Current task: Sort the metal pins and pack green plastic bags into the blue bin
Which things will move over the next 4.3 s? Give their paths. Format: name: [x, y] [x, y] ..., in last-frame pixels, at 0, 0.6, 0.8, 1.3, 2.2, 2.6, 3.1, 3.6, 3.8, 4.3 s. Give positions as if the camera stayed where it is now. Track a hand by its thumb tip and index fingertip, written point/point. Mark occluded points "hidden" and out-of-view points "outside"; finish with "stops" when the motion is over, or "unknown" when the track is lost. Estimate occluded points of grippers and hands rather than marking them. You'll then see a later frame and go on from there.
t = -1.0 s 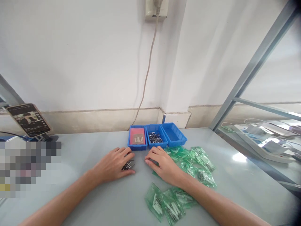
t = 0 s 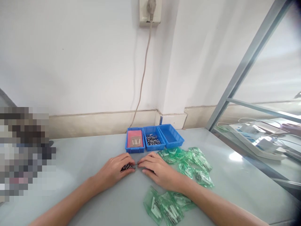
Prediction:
metal pin: hidden hidden [138, 166] [145, 163] [146, 151] [152, 144] hidden hidden hidden hidden
right hand: [143, 170]/[137, 169] [143, 171]/[136, 170] [143, 172]/[138, 173] [146, 163]/[148, 163] [149, 153]/[149, 155] [153, 143]/[151, 144] [141, 173]/[135, 171] [141, 172]/[135, 173] [143, 169]/[139, 172] [145, 164]/[142, 166]

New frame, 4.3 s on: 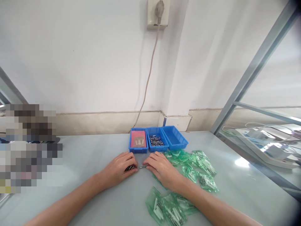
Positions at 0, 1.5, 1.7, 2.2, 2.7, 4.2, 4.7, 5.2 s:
metal pin: [143, 167] [152, 151] hidden hidden hidden hidden hidden hidden
left hand: [137, 168]/[136, 169] [138, 171]/[133, 164] [137, 169]/[133, 167] [139, 172]/[137, 169] stops
right hand: [149, 165]/[145, 167] [153, 150]/[151, 154] [146, 172]/[143, 173] [146, 173]/[141, 176] [146, 174]/[140, 175] [144, 177]/[143, 178] [146, 173]/[141, 176] [146, 172]/[145, 174]

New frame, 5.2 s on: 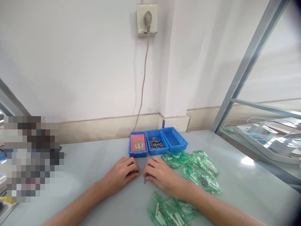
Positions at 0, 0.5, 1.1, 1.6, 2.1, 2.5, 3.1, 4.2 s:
metal pin: [145, 180] [146, 174] [151, 153] [152, 157] [155, 148] hidden hidden hidden
right hand: [147, 176]/[146, 178] [150, 169]/[150, 176] [154, 151]/[151, 155] [152, 157]/[153, 159] [156, 145]/[155, 152] [146, 173]/[143, 174] [145, 182]/[137, 179] [146, 177]/[140, 177]

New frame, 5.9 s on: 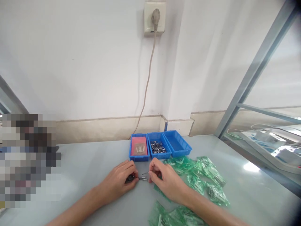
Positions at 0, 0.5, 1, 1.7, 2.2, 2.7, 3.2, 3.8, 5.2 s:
metal pin: [145, 174] [146, 172] [145, 173] [144, 175] [144, 176] [144, 176] [147, 169] [158, 156] [156, 155]
right hand: [151, 172]/[151, 174] [152, 169]/[153, 173] [151, 168]/[152, 174] [150, 171]/[151, 177] [148, 172]/[151, 179] [148, 172]/[150, 178] [151, 164]/[153, 171] [158, 153]/[159, 161] [156, 155]/[160, 166]

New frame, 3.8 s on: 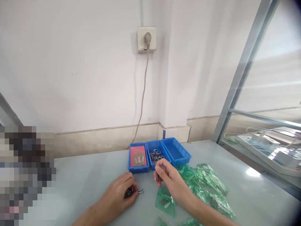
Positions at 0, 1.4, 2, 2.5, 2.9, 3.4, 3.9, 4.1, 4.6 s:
metal pin: hidden hidden hidden [140, 191] [141, 187] [142, 183] [146, 184] [149, 176] [154, 178]
left hand: [134, 191]/[136, 192] [135, 191]/[135, 193] [137, 191]/[136, 193] [136, 192]/[136, 192] [135, 192]/[135, 192] [135, 192]/[136, 192] [135, 191]/[140, 189] [134, 190]/[142, 186] [135, 190]/[140, 186]
right hand: [156, 164]/[158, 173] [155, 166]/[160, 177] [147, 201]/[140, 200] [147, 197]/[138, 194] [148, 194]/[142, 190] [150, 189]/[145, 183] [153, 184]/[152, 187] [154, 180]/[150, 180] [154, 179]/[153, 180]

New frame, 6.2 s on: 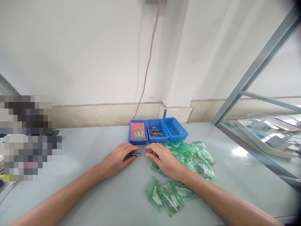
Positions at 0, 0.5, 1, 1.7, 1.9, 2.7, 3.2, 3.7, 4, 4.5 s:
bunch of metal pins: [131, 154] [130, 155] [130, 155] [128, 159] [129, 159] [129, 159] [129, 158] [129, 160] stops
metal pin: hidden hidden [143, 154] [149, 150] [149, 149] [152, 145] stops
left hand: [134, 156]/[139, 151] [134, 156]/[137, 154] [134, 155]/[138, 153] [132, 157]/[140, 158] [134, 158]/[139, 160] [134, 157]/[139, 161] [134, 157]/[140, 156] [133, 160]/[138, 160] [130, 160]/[137, 162] [138, 168]/[138, 158]
right hand: [148, 154]/[145, 152] [148, 156]/[143, 159] [146, 159]/[143, 162] [148, 153]/[145, 153] [152, 147]/[146, 147] [152, 145]/[147, 145] [152, 144]/[148, 149] [151, 145]/[151, 148] [151, 146]/[151, 152] [151, 146]/[152, 152]

